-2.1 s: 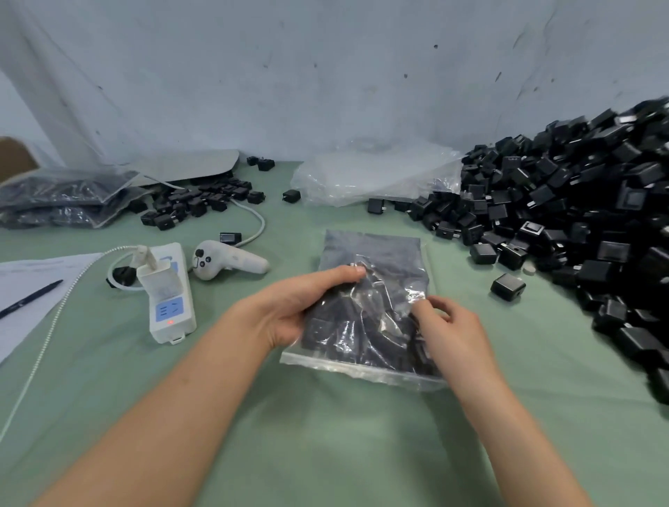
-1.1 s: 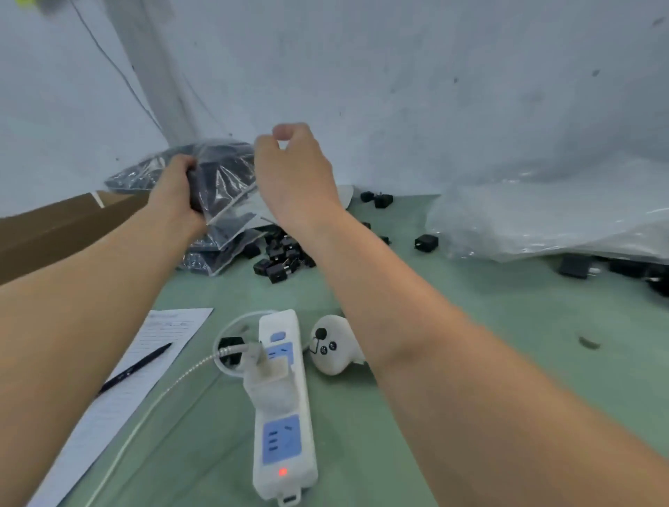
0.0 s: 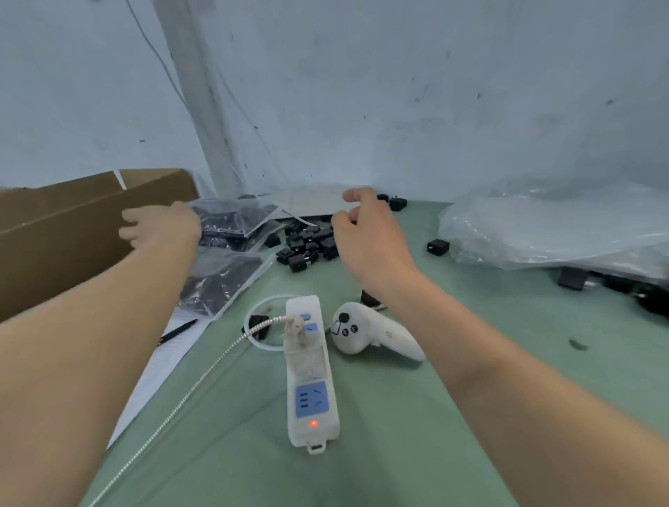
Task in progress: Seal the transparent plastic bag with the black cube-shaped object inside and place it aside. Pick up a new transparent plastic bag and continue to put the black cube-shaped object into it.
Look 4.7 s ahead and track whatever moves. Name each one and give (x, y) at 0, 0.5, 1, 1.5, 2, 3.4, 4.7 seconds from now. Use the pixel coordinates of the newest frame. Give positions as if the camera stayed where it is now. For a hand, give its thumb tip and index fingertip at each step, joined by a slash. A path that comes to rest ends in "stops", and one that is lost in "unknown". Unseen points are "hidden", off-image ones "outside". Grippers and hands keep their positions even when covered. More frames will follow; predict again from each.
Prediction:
clear zip plastic bag: hidden hidden hidden (600, 233) outside outside outside
left hand: (164, 199)/(128, 220) outside (654, 249)/(642, 221) (558, 250)/(560, 245) outside outside/(551, 423) (618, 467)/(639, 506)
right hand: (343, 210)/(342, 192) outside outside outside outside outside outside

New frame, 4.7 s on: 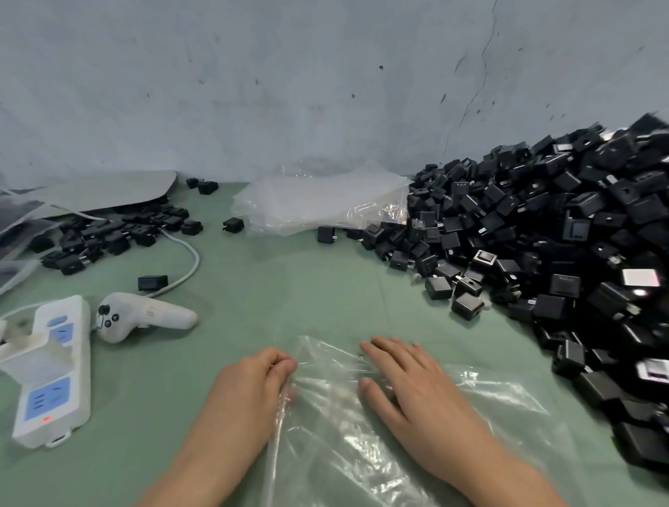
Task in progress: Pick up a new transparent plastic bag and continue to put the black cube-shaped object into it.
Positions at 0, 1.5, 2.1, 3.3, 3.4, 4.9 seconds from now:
clear zip plastic bag: (408, 429) (498, 402) (511, 420) (431, 428) (430, 425) (422, 436)
handful of black chargers: hidden (393, 226) (353, 255) (310, 403) (307, 421) (343, 455)
left hand: (290, 357)/(296, 376) (436, 240)/(420, 218) (368, 256)/(356, 259) (348, 422)/(332, 363) (355, 424)/(350, 376) (353, 404)/(338, 376)
right hand: (362, 379)/(356, 332) (380, 356)/(382, 353) (386, 363)/(388, 364) (342, 360)/(332, 353) (323, 370)/(306, 343) (367, 366)/(369, 394)

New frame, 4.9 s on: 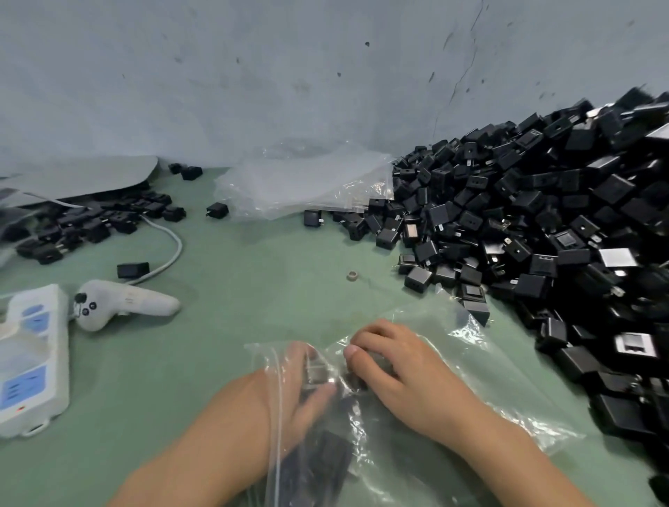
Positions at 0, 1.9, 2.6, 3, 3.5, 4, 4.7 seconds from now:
clear zip plastic bag: (402, 413) (387, 385) (344, 389) (340, 389) (343, 385) stops
handful of black chargers: (324, 434) (423, 369) (427, 363) (421, 331) (431, 332) (425, 324) (417, 316)
left hand: (333, 384)/(320, 357) (415, 383)/(435, 337) (424, 379)/(448, 359) (416, 328)/(431, 297) (427, 372)/(442, 354) (426, 353)/(421, 342) (423, 318)/(421, 348)
right hand: (349, 347)/(352, 375) (490, 283)/(471, 276) (439, 315)/(418, 292) (446, 311)/(428, 286) (446, 326)/(446, 324) (442, 324)/(439, 323) (446, 315)/(437, 317)

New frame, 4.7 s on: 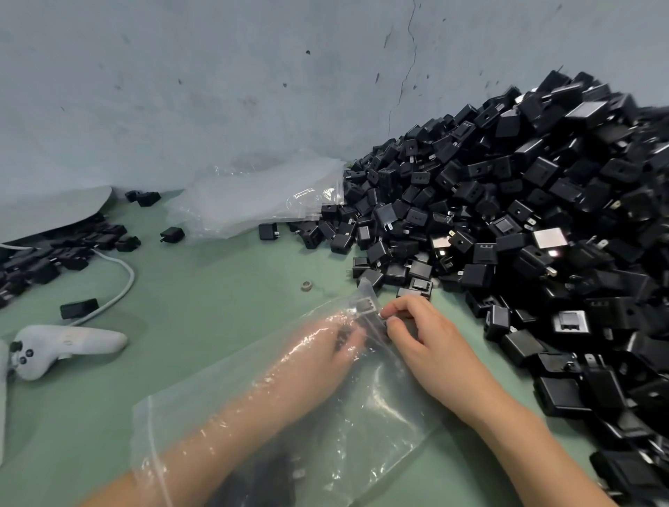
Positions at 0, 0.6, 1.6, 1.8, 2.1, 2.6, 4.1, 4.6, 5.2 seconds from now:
clear zip plastic bag: (293, 402) (289, 402) (290, 421) (293, 419) (292, 418) (286, 417) (291, 420) (290, 421) (288, 416)
handful of black chargers: (361, 322) (372, 325) (279, 432) (304, 387) (301, 375) (373, 359) outside (315, 422) (349, 381)
left hand: (366, 323)/(364, 354) (372, 356)/(391, 334) (307, 447)/(297, 413) (332, 388)/(330, 359) (320, 363)/(318, 354) (368, 369)/(360, 358) outside/(274, 460) (297, 407)/(314, 382) (354, 383)/(368, 351)
right hand: (390, 317)/(382, 320) (381, 317)/(388, 324) (355, 320)/(372, 300) (362, 319)/(375, 302) (369, 316)/(376, 304) (399, 301)/(381, 296) (390, 328)/(377, 306) stops

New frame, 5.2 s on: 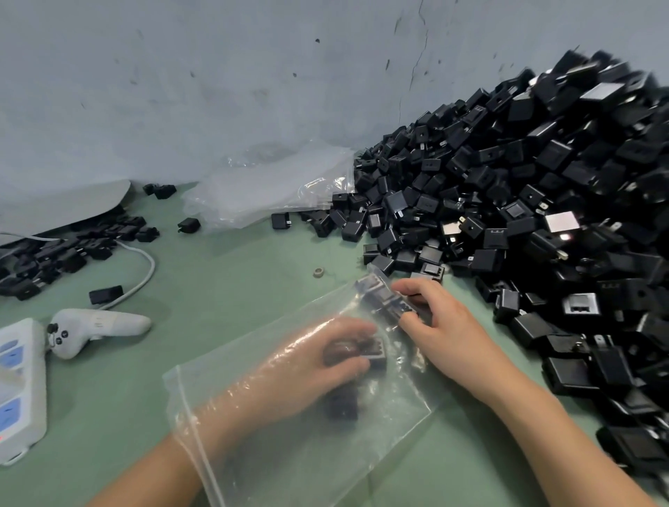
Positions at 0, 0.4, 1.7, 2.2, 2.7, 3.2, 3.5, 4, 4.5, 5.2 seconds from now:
clear zip plastic bag: (303, 392) (305, 390) (306, 390) (305, 393) (306, 395) (313, 395) (304, 386) (338, 379) stops
handful of black chargers: (361, 361) (383, 348) (392, 348) (408, 346) (410, 324) stops
handful of black chargers: hidden hidden hidden hidden hidden hidden hidden (389, 247) (400, 242) (334, 209)
left hand: (365, 362)/(379, 332) (404, 369)/(406, 337) (361, 386)/(378, 349) (406, 392)/(414, 362) (430, 349)/(412, 344) (376, 356)/(387, 359) (171, 382)/(185, 382) (402, 274)/(399, 218) (419, 260)/(412, 228) (335, 178)/(371, 189)
right hand: (404, 313)/(388, 288) (407, 313)/(389, 287) (434, 320)/(402, 274) (434, 322)/(398, 276) (441, 309)/(406, 274) (440, 301)/(424, 293) (441, 311)/(434, 301) (419, 296)/(444, 260) (421, 283)/(440, 243) (437, 232)/(432, 210)

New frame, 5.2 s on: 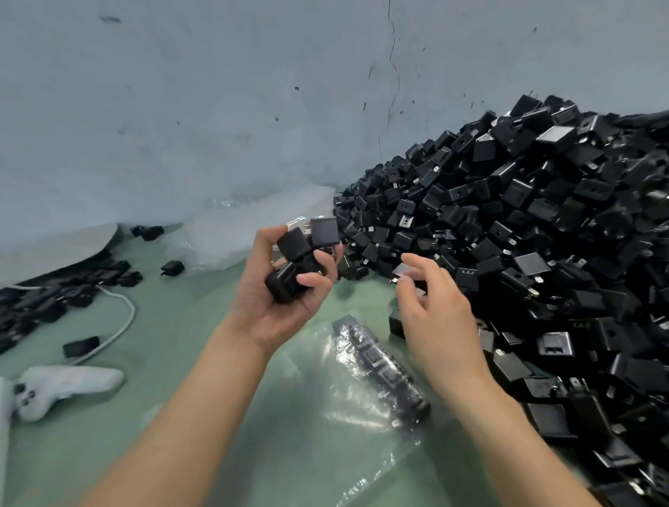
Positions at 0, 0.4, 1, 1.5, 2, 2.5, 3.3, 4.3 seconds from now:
clear zip plastic bag: (314, 418) (314, 418) (314, 418) (274, 454) (260, 459) (264, 452) (279, 448) (266, 449)
handful of black chargers: (301, 257) (298, 316) (267, 382) (357, 331) (373, 331) (378, 324) (390, 324) (369, 331)
black cube charger: hidden hidden (77, 368) (143, 479) (138, 484) (183, 463) (267, 380) (304, 350)
left hand: (299, 229)/(338, 235) (282, 302)/(304, 292) (103, 352)/(92, 308) (128, 453)/(146, 468) (116, 503)/(123, 497) (150, 505)/(182, 477) (261, 433)/(273, 402) (301, 402)/(309, 358)
right hand: (404, 275)/(399, 252) (305, 297)/(277, 299) (280, 335)/(263, 328) (358, 299)/(339, 291) (378, 299)/(355, 292) (381, 294)/(361, 286) (388, 298)/(372, 287) (369, 298)/(348, 289)

